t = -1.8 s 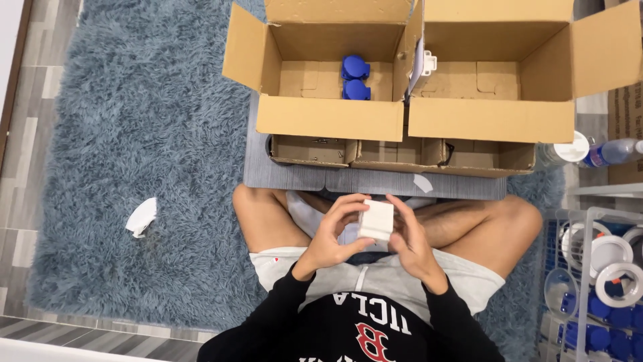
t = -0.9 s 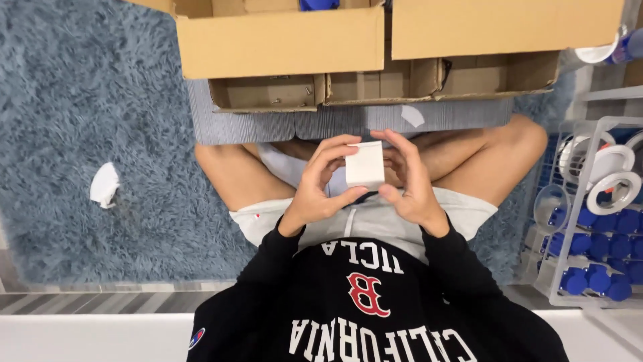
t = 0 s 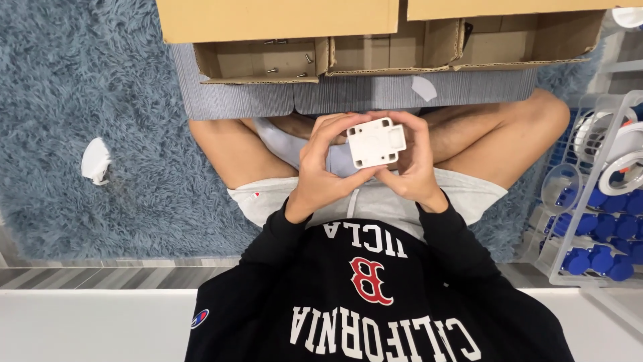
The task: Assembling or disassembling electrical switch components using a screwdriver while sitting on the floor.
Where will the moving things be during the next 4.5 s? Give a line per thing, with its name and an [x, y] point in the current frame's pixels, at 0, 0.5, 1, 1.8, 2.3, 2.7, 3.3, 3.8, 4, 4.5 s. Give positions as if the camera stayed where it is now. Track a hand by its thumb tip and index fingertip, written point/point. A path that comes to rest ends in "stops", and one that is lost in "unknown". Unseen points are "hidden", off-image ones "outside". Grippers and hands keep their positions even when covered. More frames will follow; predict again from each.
white plastic socket housing: [375, 143] [376, 142] [374, 143] [363, 140] [364, 115] [363, 108] stops
small white paper scrap: [424, 88] [424, 88] [424, 88] [424, 88] [412, 87] [391, 109] hidden hidden hidden hidden
left hand: [385, 164]/[359, 115] [375, 165]/[358, 115] [342, 142]/[369, 110] [338, 156]/[355, 110] [373, 132]/[353, 91] [369, 125]/[349, 83] [368, 125]/[352, 80] [370, 125]/[351, 82] stops
right hand: [365, 165]/[392, 113] [372, 164]/[396, 118] [368, 165]/[406, 115] [367, 162]/[401, 109] [412, 95]/[410, 86] [398, 109]/[397, 102] [361, 113]/[355, 117] [362, 112]/[355, 114] [363, 114]/[356, 116] [358, 117]/[352, 120]

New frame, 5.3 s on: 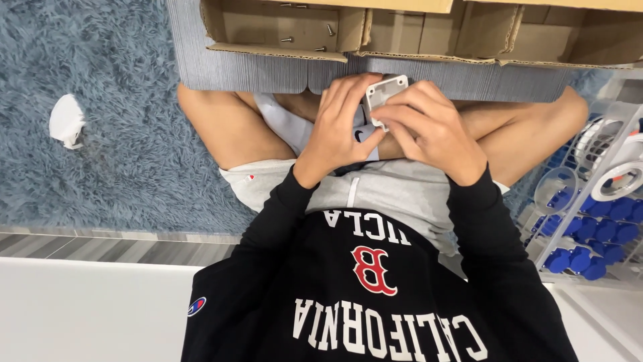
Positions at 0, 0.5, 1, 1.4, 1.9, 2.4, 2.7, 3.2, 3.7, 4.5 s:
white plastic socket housing: [387, 100] [382, 108] [389, 108] [385, 131] [408, 135] outside outside outside stops
left hand: [389, 122]/[380, 74] [390, 126]/[378, 78] [391, 128]/[386, 78] [389, 157]/[383, 100] [396, 154]/[390, 112] [379, 147]/[389, 128] [375, 134]/[383, 119] [373, 144]/[378, 128] [373, 142]/[379, 128] [368, 144]/[372, 132]
right hand: [383, 112]/[376, 114] [382, 89]/[373, 81] [406, 97]/[399, 92] [424, 87]/[414, 86] [409, 151]/[427, 109] outside outside unknown

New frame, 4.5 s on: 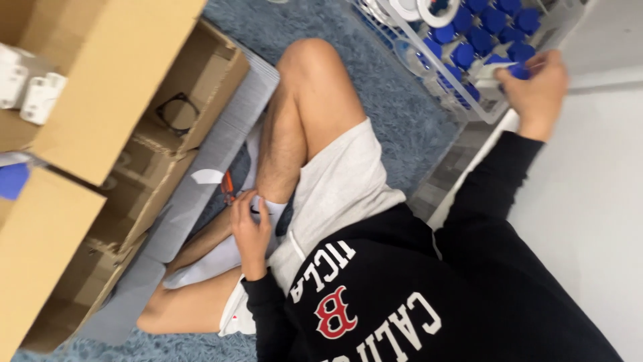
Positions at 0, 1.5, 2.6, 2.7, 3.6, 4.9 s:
white socket with blue lid: [505, 76] [171, 243] [177, 226] stops
small round white cap: hidden [168, 249] [171, 231] stops
left hand: [263, 202]/[256, 192] [184, 244]/[159, 238] [176, 244]/[154, 250] [168, 251]/[150, 253] [172, 239]/[142, 250] [172, 239]/[146, 249]
right hand: [501, 75]/[528, 69] [211, 189]/[197, 185] [203, 216]/[166, 204] stops

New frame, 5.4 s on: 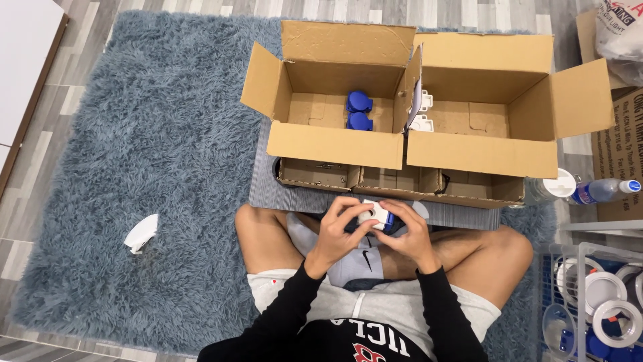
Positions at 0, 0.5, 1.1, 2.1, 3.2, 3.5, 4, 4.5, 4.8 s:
small round white cap: [369, 212] [355, 209] [355, 212] [354, 214] [357, 210] [358, 212] [369, 202] hidden hidden
left hand: [374, 218]/[372, 207] [354, 209]/[364, 202] [352, 208]/[365, 204] [363, 217]/[359, 209] [358, 211]/[365, 204] [364, 214]/[363, 207] [375, 202]/[377, 194] [382, 187]/[386, 184] [383, 201]/[387, 197]

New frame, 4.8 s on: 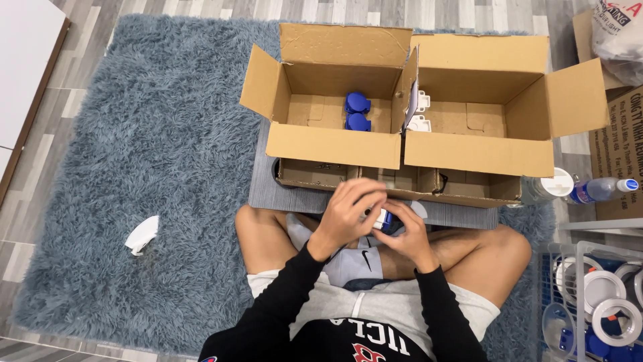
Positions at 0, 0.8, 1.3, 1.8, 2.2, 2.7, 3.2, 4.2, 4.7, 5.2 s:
orange-handled screwdriver: hidden hidden hidden [411, 267] [453, 271] [465, 251] [464, 247] [455, 243] stops
left hand: [382, 200]/[386, 196] [385, 225]/[378, 201] [385, 226]/[378, 203] [385, 226]/[381, 203] [385, 223]/[383, 202] [385, 222]/[384, 199] [388, 221]/[385, 199] [383, 223]/[385, 199] stops
right hand: [371, 229]/[382, 206] [365, 256]/[365, 240] [368, 249]/[367, 238] [408, 277]/[408, 264] [476, 293]/[468, 276] [502, 262]/[503, 254] [502, 256]/[505, 251] [478, 258]/[482, 248] [477, 254]/[476, 245] [474, 251]/[474, 243]

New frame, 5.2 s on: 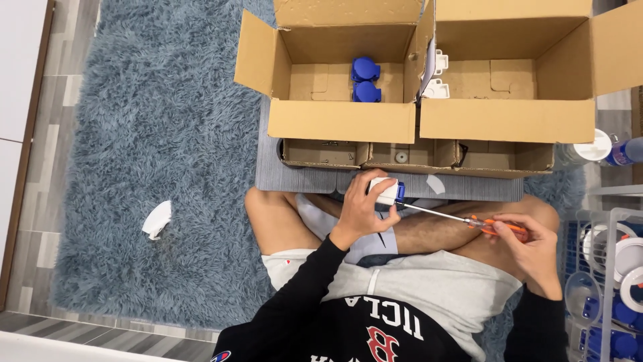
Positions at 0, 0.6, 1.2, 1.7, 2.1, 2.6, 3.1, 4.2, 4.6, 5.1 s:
left hand: [393, 205]/[393, 179] [393, 205]/[391, 180] [390, 205]/[388, 180] [391, 205]/[390, 180] [394, 206]/[392, 182] [394, 206]/[392, 181] [394, 207]/[393, 182] [393, 207]/[392, 181] [394, 206]/[392, 181] [398, 202]/[405, 195]
right hand: [497, 228]/[497, 220] [502, 226]/[503, 213] [498, 231]/[501, 214] [494, 228]/[498, 211] [498, 226]/[498, 215] [498, 224]/[496, 216] [498, 226]/[498, 215] [495, 232]/[497, 219] [492, 235]/[495, 216] [509, 234]/[509, 226]

